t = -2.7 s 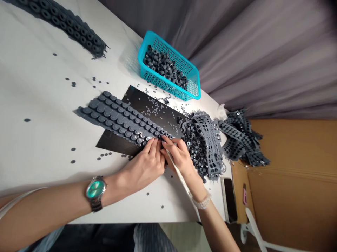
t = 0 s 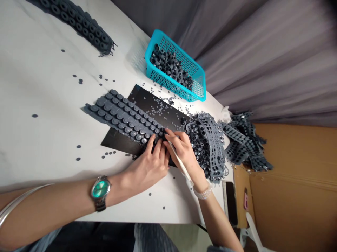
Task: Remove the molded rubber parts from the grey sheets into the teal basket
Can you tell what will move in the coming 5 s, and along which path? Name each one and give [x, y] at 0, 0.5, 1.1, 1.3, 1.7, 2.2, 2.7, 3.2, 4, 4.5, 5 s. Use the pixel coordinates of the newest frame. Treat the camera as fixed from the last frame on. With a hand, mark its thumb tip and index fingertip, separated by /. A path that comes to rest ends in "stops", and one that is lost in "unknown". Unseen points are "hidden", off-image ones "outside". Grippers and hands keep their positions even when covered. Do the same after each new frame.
white-handled craft knife: [181, 164] [176, 166] [181, 172] [181, 173] [173, 171] [183, 163] [175, 163] [183, 160] [176, 155] [181, 169] [170, 166]
right hand: [167, 142]/[162, 136] [168, 141]/[163, 134] [166, 149]/[161, 143] [165, 148]/[160, 142] [167, 144]/[160, 137] [169, 139]/[165, 132] [162, 140]/[158, 135] [168, 137]/[164, 129] [168, 132]/[163, 127] [163, 147]/[158, 142] [163, 139]/[157, 133]

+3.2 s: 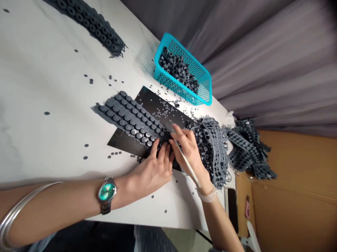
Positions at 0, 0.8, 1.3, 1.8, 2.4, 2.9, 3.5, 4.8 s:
white-handled craft knife: [187, 164] [181, 158] [185, 173] [174, 169] [195, 169] [182, 175] [176, 175] [178, 148]
left hand: [171, 167]/[172, 152] [171, 167]/[172, 152] [167, 167]/[169, 156] [168, 167]/[173, 152] [168, 160]/[169, 146] [159, 158]/[160, 140] [161, 159]/[160, 141] [163, 161]/[162, 140]
right hand: [173, 140]/[169, 132] [173, 135]/[168, 130] [167, 150]/[162, 144] [168, 142]/[162, 135] [177, 147]/[173, 140] [166, 149]/[162, 143] [165, 148]/[159, 142] [175, 129]/[170, 124]

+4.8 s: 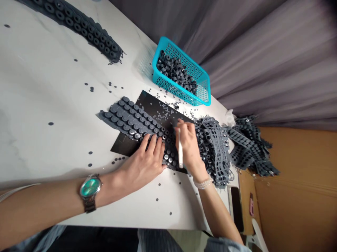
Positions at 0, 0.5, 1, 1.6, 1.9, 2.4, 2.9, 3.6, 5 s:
white-handled craft knife: [180, 150] [180, 175] [176, 167] [179, 162] [173, 164] [180, 168] [180, 170] [178, 169] [174, 157]
right hand: [176, 132]/[171, 126] [164, 149]/[159, 143] [172, 139]/[165, 132] [163, 140]/[158, 133] [162, 139]/[157, 134] [164, 145]/[158, 139] [162, 148]/[157, 142] [162, 145]/[156, 138] [159, 138]/[154, 132]

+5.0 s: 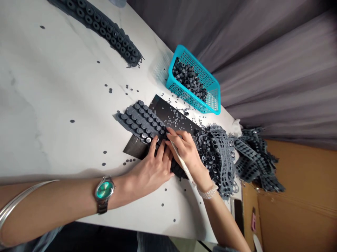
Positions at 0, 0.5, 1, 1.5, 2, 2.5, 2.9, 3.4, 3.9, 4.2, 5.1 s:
white-handled craft knife: [183, 164] [184, 149] [184, 172] [175, 172] [183, 161] [176, 162] [190, 145] [192, 154] [172, 168] [172, 167] [173, 171]
left hand: [173, 171]/[170, 151] [173, 171]/[172, 150] [172, 170]/[168, 155] [172, 170]/[169, 154] [173, 171]/[170, 151] [173, 171]/[170, 152] [173, 171]/[174, 150] [157, 140]/[151, 135] [153, 143]/[155, 132] stops
right hand: [169, 143]/[164, 137] [179, 132]/[175, 124] [167, 149]/[162, 142] [166, 143]/[160, 137] [168, 139]/[164, 133] [165, 137]/[160, 131] [177, 128]/[175, 123] [181, 135]/[178, 131] [159, 143]/[157, 137] stops

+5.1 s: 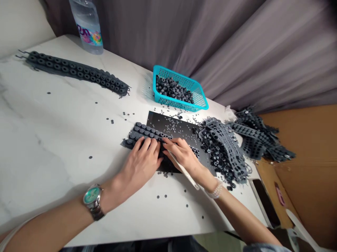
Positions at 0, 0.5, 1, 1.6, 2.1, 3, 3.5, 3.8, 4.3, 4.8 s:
white-handled craft knife: [185, 172] [178, 176] [189, 152] [177, 161] [186, 150] [178, 159] [176, 156] [177, 160] [175, 161] [181, 155]
right hand: [166, 152]/[161, 147] [163, 152]/[159, 150] [174, 138]/[171, 134] [160, 144]/[158, 141] [168, 136]/[165, 133] [168, 140]/[162, 137] [160, 141]/[155, 137] [158, 142]/[153, 138] [157, 144]/[154, 142] [164, 139]/[160, 135]

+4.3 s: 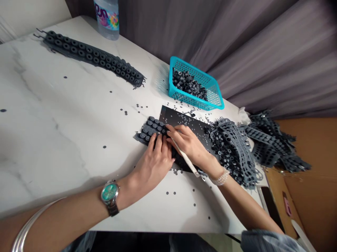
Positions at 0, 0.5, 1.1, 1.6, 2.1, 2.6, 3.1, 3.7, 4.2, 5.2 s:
white-handled craft knife: [186, 159] [193, 153] [186, 167] [193, 149] [186, 154] [189, 142] [182, 150] [180, 152] [187, 140] [182, 161]
right hand: [169, 140]/[165, 137] [177, 136]/[173, 131] [168, 144]/[164, 141] [178, 133]/[174, 128] [167, 135]/[163, 132] [177, 124]/[171, 118] [162, 133]/[158, 129] [162, 134]/[156, 131] [171, 126]/[166, 121] [172, 134]/[165, 129]

